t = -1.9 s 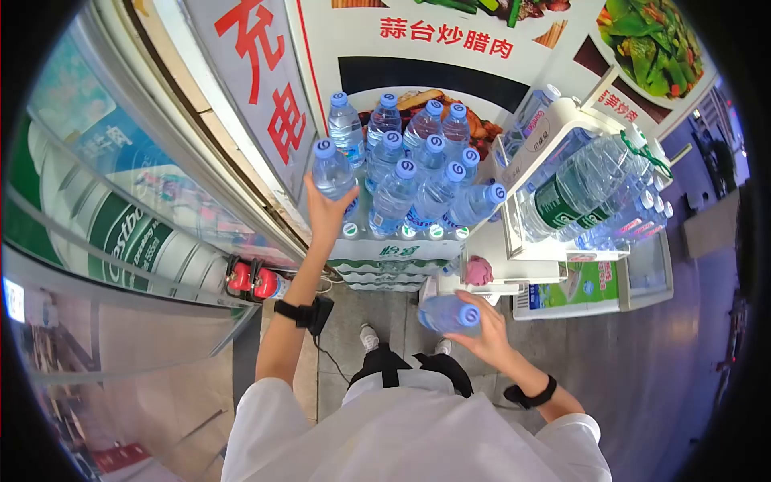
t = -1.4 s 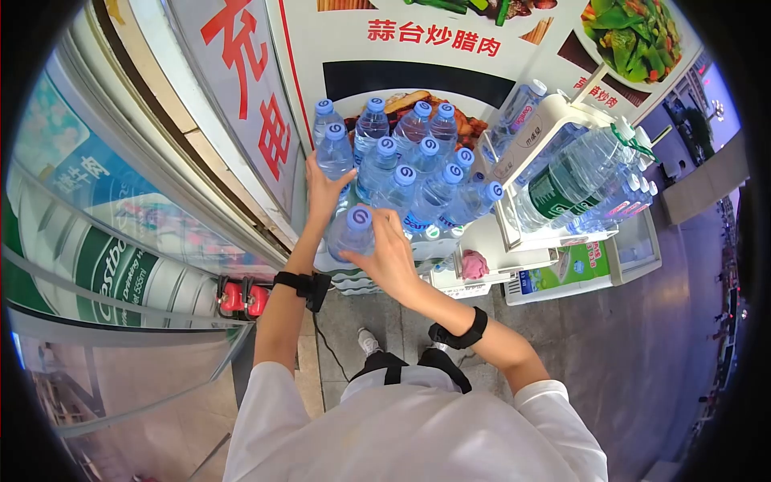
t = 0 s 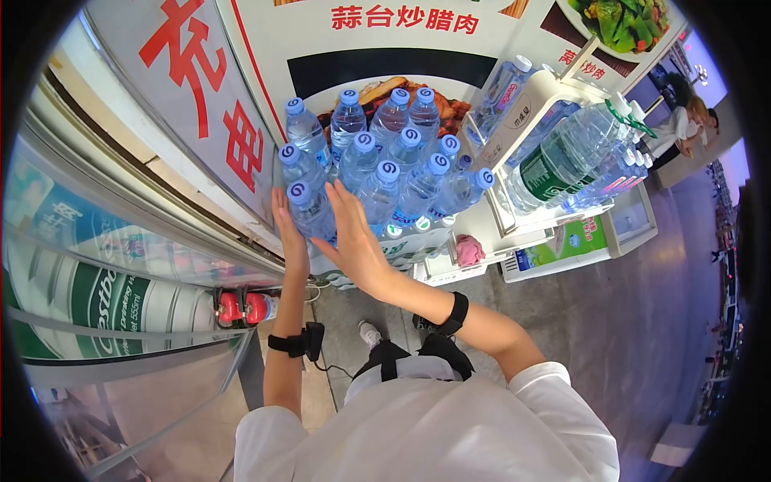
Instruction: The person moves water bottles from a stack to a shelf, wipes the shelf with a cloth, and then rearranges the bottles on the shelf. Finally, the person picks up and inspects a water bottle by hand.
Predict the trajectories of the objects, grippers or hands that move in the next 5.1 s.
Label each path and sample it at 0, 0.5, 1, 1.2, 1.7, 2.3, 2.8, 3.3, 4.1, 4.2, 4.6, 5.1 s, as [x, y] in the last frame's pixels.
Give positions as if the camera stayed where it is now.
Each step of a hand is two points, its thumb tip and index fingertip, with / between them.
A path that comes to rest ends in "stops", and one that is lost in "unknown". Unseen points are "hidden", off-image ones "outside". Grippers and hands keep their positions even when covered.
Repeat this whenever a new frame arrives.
small water bottle with blue cap: [311, 212] [297, 222] [308, 215] [311, 214] [328, 208] stops
small water bottle with blue cap: hidden hidden hidden hidden hidden hidden [512, 272] [375, 332] [266, 255] [268, 241] [281, 219] [288, 220]
left hand: [278, 208]/[277, 189] [313, 226]/[283, 210] [326, 223]/[287, 207] [330, 218]/[293, 204] [358, 224]/[317, 207] [351, 251]/[302, 239] [418, 304]/[406, 277] [395, 346]/[364, 305] [297, 266]/[244, 253] [299, 251]/[245, 240] [309, 231]/[258, 222] [311, 229]/[263, 224]
right hand: [318, 240]/[333, 184] [335, 261]/[342, 219] [457, 290]/[457, 284] [498, 266]/[496, 264] [498, 208]/[500, 203] [492, 209]/[494, 203] [516, 283]/[519, 262] [392, 361]/[361, 325] [314, 155]/[302, 141] [317, 155]/[303, 143] [314, 160]/[299, 148] [315, 164]/[298, 149]

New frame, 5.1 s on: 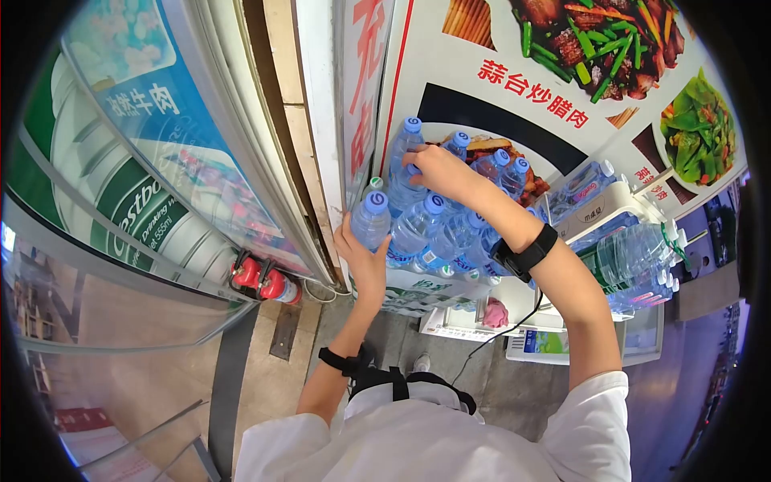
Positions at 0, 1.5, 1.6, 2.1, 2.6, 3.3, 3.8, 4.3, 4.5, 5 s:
small water bottle with blue cap: [371, 221] [369, 214] [372, 211] [374, 202] [366, 212] [374, 202] [381, 205] [388, 205] [388, 205] hidden
left hand: [387, 238]/[348, 214] [379, 252]/[350, 231] [377, 251]/[350, 236] [375, 242]/[346, 227] [377, 251]/[346, 234] [377, 232]/[358, 221] [376, 246]/[360, 234] [381, 278]/[375, 264] [399, 295]/[398, 284] [485, 358]/[487, 351]
right hand: [416, 184]/[407, 164] [406, 220]/[407, 167] [405, 219]/[403, 170] [405, 216]/[403, 172] [399, 203]/[406, 157] [378, 188]/[383, 166] [388, 190]/[387, 158] [553, 379]/[574, 364] [600, 463]/[642, 479] [632, 446]/[637, 438]

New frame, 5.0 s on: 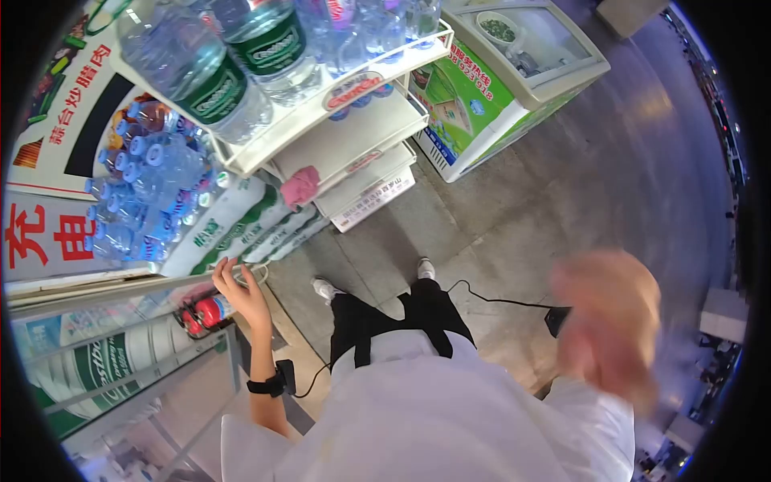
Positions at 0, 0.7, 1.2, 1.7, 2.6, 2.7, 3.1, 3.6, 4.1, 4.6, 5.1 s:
pink cloth: [300, 186] [300, 186] [300, 186] [300, 186] [300, 186] [304, 181] [318, 180] [372, 166] [337, 174] [420, 125] [400, 125]
left hand: [243, 267]/[235, 260] [308, 197]/[290, 180] [306, 191]/[296, 185] [336, 272]/[322, 258] [311, 195]/[299, 187] [309, 188]/[300, 179] [315, 191]/[314, 188] [330, 180]/[320, 174] [315, 174]/[311, 175] stops
right hand: [535, 347]/[549, 303] [388, 150]/[380, 128] [381, 157]/[382, 135] [390, 150]/[387, 137] [390, 155]/[389, 138] [390, 156]/[388, 139] [390, 155]/[389, 137] [377, 177]/[380, 172] [344, 180]/[343, 182] [418, 137]/[429, 126] [403, 139]/[417, 132]

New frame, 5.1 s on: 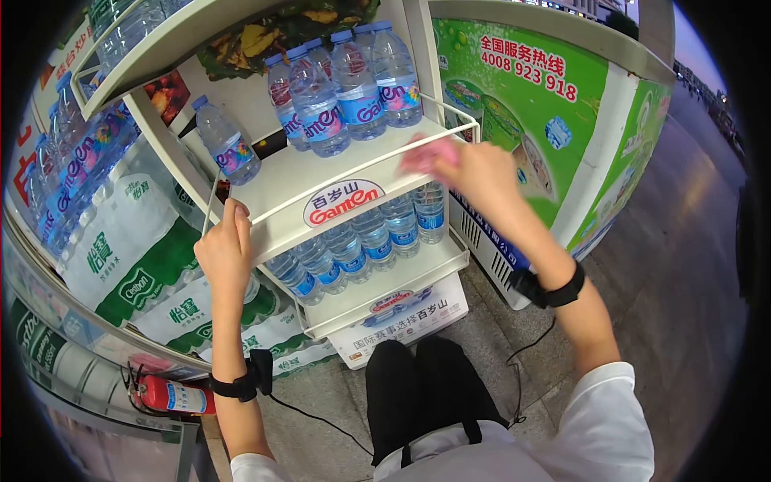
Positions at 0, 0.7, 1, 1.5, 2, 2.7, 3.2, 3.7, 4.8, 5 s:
pink cloth: [430, 157] [429, 185] [473, 130] [270, 154] [277, 192] [277, 192] [277, 192] [277, 192] [200, 56] [207, 55]
small Ganten water bottle with blue and pink label: [225, 142] [225, 142] [225, 142] [225, 142] [226, 141] [235, 127] [375, 92] [382, 89] [380, 102] [380, 102]
left hand: [240, 207]/[240, 216] [209, 236]/[206, 215] [212, 272]/[198, 245] [219, 262]/[202, 243] [220, 263]/[208, 243] [213, 265]/[206, 245] [207, 268]/[201, 250] [210, 269]/[201, 251] [202, 259]/[203, 253] [205, 258]/[204, 250]
right hand: [431, 168]/[460, 164] [423, 195]/[430, 178] [460, 127]/[465, 118] [239, 179]/[256, 149] [196, 153]/[226, 103] [220, 150]/[224, 88] [351, 105]/[373, 44] [357, 93]/[395, 49] [189, 47]/[197, 41] [195, 44]/[199, 41]

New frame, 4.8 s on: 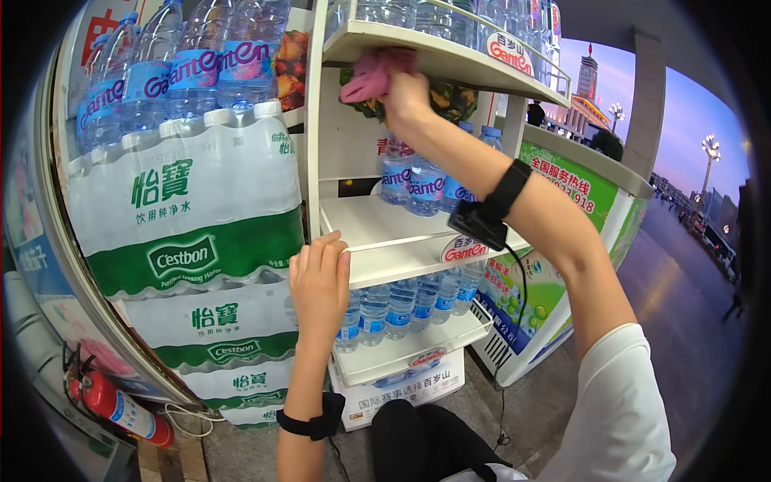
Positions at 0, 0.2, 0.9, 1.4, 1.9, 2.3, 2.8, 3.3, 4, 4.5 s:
pink cloth: [375, 75] [392, 80] [357, 78] [457, 87] [414, 82] [445, 88] [458, 93] [475, 96] [388, 87] [354, 85]
right hand: [385, 62]/[383, 62] [404, 66]/[397, 65] [372, 51]/[364, 55] [479, 62]/[462, 64] [432, 63]/[427, 65] [464, 72]/[450, 70] [473, 77]/[461, 72] [492, 77]/[485, 75] [404, 67]/[396, 68] [356, 64]/[343, 66]

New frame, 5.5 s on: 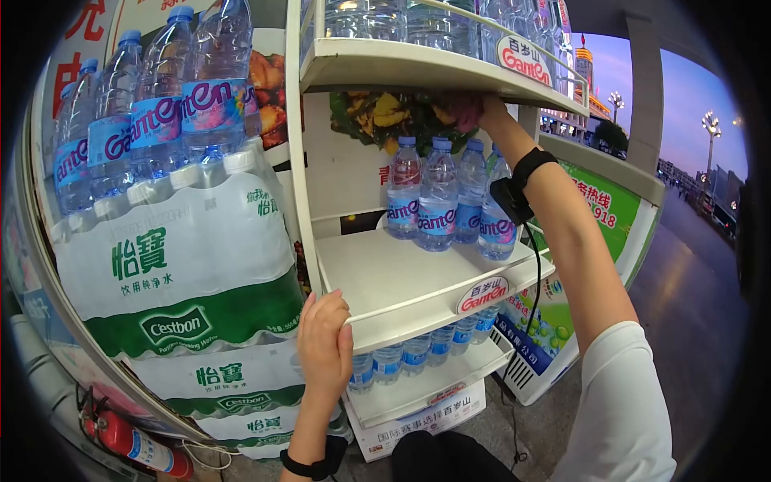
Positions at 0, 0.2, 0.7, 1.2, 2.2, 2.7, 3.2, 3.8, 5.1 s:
pink cloth: [463, 112] [440, 106] [337, 128] [301, 143] [314, 66] [356, 75] [464, 96] [468, 85] [552, 117]
left hand: [346, 324]/[348, 310] [345, 324]/[349, 311] [343, 328]/[348, 314] [346, 328]/[349, 314] [351, 327]/[354, 313] [349, 325]/[352, 314] [369, 327]/[364, 314] [374, 324]/[365, 315] [403, 321]/[393, 310]
right hand: [474, 78]/[457, 82] [450, 76]/[424, 82] [339, 96]/[325, 94] [306, 84]/[278, 85] [322, 119]/[316, 77] [366, 123]/[373, 75] [455, 134]/[468, 76] [454, 119]/[471, 65] [543, 135]/[558, 109]

